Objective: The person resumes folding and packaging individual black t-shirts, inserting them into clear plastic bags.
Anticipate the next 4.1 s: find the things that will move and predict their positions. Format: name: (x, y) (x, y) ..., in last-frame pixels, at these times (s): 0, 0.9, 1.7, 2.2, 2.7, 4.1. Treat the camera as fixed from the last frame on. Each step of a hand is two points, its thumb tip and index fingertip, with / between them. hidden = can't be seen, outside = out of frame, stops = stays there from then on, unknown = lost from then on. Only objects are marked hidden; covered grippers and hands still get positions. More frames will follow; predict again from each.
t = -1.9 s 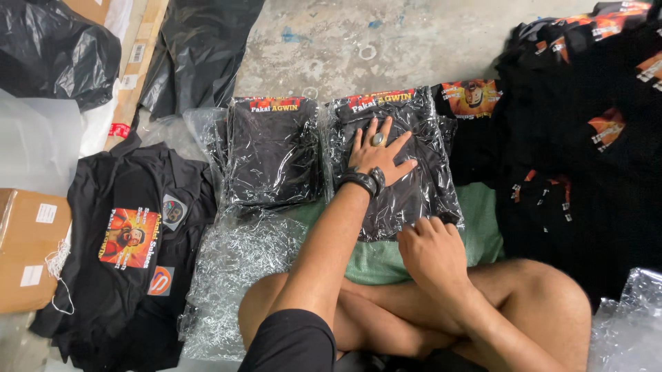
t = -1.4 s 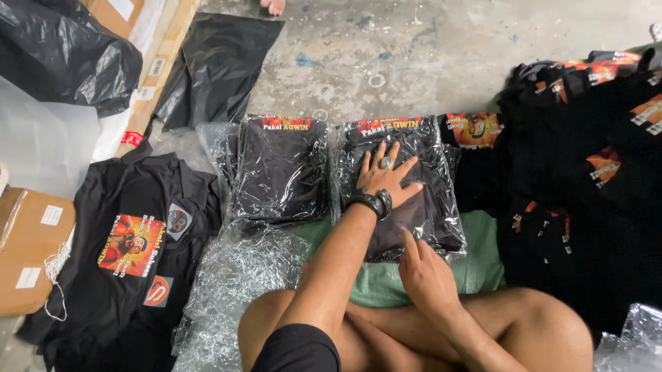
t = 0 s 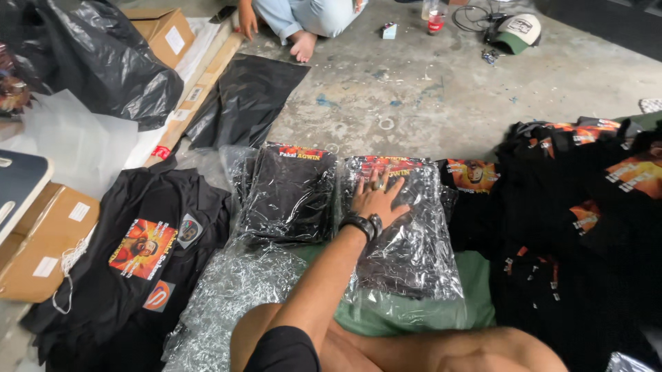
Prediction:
clear plastic bag: (401, 243) (391, 233) (393, 228) (264, 244) (236, 309) (243, 303)
clear plastic bag: hidden hidden hidden (387, 229) (387, 229) (401, 229)
left hand: (409, 211)/(402, 185) (354, 308)/(354, 290) (347, 261)/(333, 260) (235, 280)/(230, 286) (197, 349)/(192, 359) (428, 227)/(420, 191)
right hand: (495, 358)/(489, 351) (435, 328)/(439, 287) (427, 274)/(454, 262) (432, 275)/(446, 266) (423, 276)/(435, 267) (403, 303)/(404, 282)

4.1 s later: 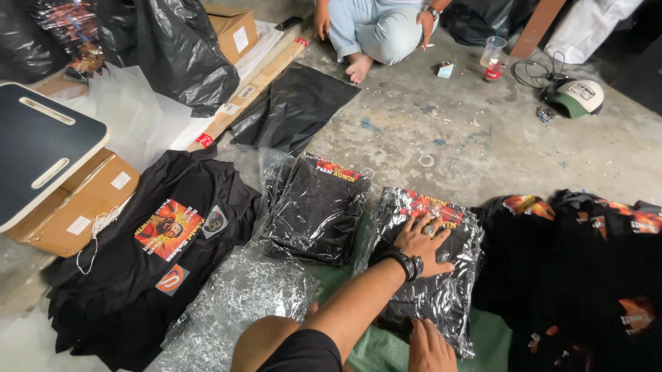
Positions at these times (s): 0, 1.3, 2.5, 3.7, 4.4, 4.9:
black printed t-shirt: (424, 263) (424, 263) (424, 263) (573, 262) (510, 267) hidden
clear plastic bag: (424, 269) (426, 281) (422, 268) (419, 283) (411, 275) (416, 268)
left hand: (455, 273)/(452, 234) (455, 275)/(449, 235) (452, 276)/(445, 237) (428, 231)/(427, 224) (367, 334)/(362, 328) (371, 288)/(352, 278)
right hand: (411, 345)/(416, 324) (399, 347)/(405, 317) (378, 344)/(406, 294) (620, 325)/(624, 300) (448, 369)/(451, 366) (444, 331)/(471, 330)

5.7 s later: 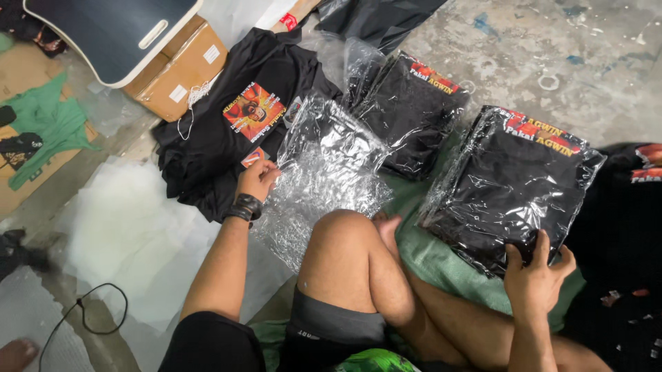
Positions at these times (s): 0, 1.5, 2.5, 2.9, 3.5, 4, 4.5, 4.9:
clear plastic bag: (326, 165) (333, 193) stops
clear plastic bag: (512, 188) (512, 188) (510, 197) (507, 197) (503, 194) (503, 199) (507, 200) (510, 197)
left hand: (281, 178)/(277, 178) (301, 236)/(311, 220) (553, 200)/(563, 173) (552, 202)/(563, 173) (544, 203)/(556, 175) (550, 205)/(557, 175) stops
right hand: (510, 257)/(544, 242) (503, 246)/(523, 229) (496, 243)/(496, 236) (495, 238)/(493, 237) (483, 287)/(484, 276) (469, 319)/(472, 327) (415, 287)/(413, 288) (492, 269)/(493, 272)

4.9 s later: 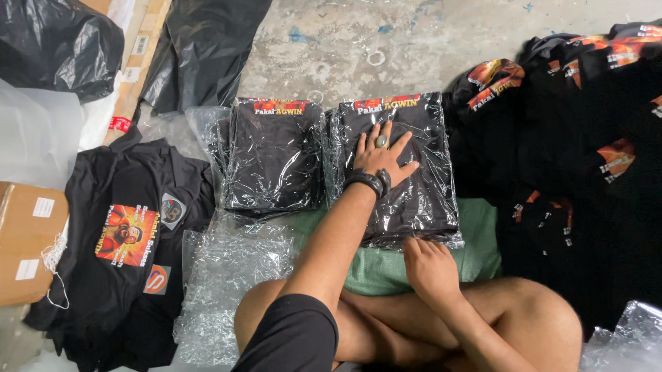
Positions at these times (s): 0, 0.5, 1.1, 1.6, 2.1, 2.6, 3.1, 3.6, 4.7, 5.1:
black printed t-shirt: (396, 168) (394, 171) (401, 335) (555, 125) (497, 125) stops
clear plastic bag: (396, 172) (394, 174) (399, 188) (396, 186) (391, 181) (394, 186) (393, 182) (391, 169) (223, 239) (236, 277)
left hand: (418, 168)/(411, 138) (418, 170)/(409, 141) (421, 178)/(417, 147) (412, 179)/(410, 148) (425, 176)/(403, 152) (448, 167)/(440, 135) (373, 256)/(375, 201) (355, 232)/(347, 233) (171, 263)/(171, 258) (185, 317)/(186, 312)
right hand: (407, 253)/(409, 255) (406, 236)/(402, 225) outside/(401, 352) outside (434, 260)/(448, 225) (450, 258)/(452, 256) (444, 248)/(448, 252) (451, 231)/(454, 229) (425, 243)/(434, 241) (430, 246)/(437, 243)

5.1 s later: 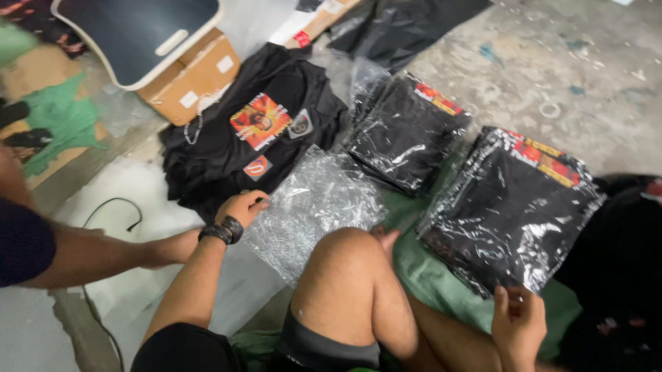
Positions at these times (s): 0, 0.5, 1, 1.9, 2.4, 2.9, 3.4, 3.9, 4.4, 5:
black printed t-shirt: (514, 212) (514, 212) (514, 212) (514, 212) (514, 212) (514, 212) (514, 212) (509, 216) (465, 281) outside
clear plastic bag: (514, 214) (514, 214) (514, 214) (513, 216) (508, 217) (508, 219) (505, 217) (502, 217) (496, 230) (497, 223)
left hand: (266, 208)/(267, 206) (353, 195)/(356, 180) (495, 238)/(500, 224) (541, 230)/(556, 206) (541, 230)/(556, 206) (545, 230)/(559, 206) (544, 232)/(553, 207) (547, 232)/(555, 207) (557, 230)/(562, 196) (489, 215)/(488, 194)
right hand: (502, 297)/(510, 299) (489, 295)/(500, 282) (501, 276)/(515, 259) (504, 309)/(506, 311) (406, 313)/(397, 262) (487, 316)/(487, 319) (485, 269)/(508, 247) (475, 267)/(496, 242) (442, 336)/(435, 327) outside

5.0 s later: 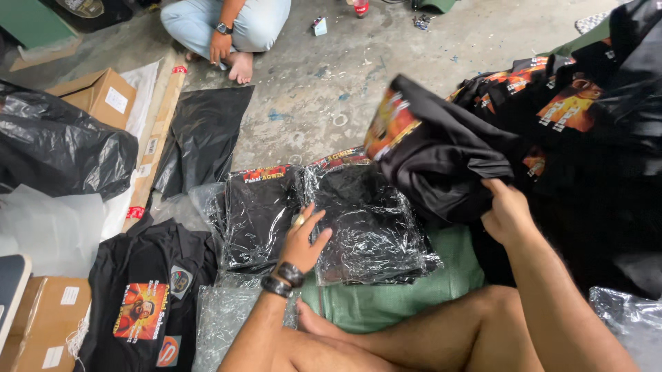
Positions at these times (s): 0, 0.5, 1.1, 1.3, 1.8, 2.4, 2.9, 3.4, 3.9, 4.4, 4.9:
black printed t-shirt: (445, 155) (435, 166) stops
clear plastic bag: (362, 222) (379, 205) (374, 201) (374, 205) (274, 256) (250, 323) (230, 348) stops
black t-shirt in clear plastic bag: hidden hidden hidden hidden (354, 214) (354, 214) (354, 214) (366, 209) stops
left hand: (333, 234)/(326, 218) (359, 278)/(353, 244) (349, 252)/(331, 248) (346, 252)/(327, 250) (227, 303)/(212, 294) outside (302, 258)/(296, 247) (394, 218)/(388, 193) (389, 213)/(384, 187) stops
right hand: (475, 182)/(490, 188) (411, 259)/(411, 220) (411, 249)/(425, 239) (409, 246)/(430, 233) (396, 271)/(400, 244) (394, 256)/(392, 235) (392, 255)/(392, 240) (398, 256)/(404, 253) (362, 270)/(364, 250) (359, 288)/(356, 255) (367, 336)/(363, 333)

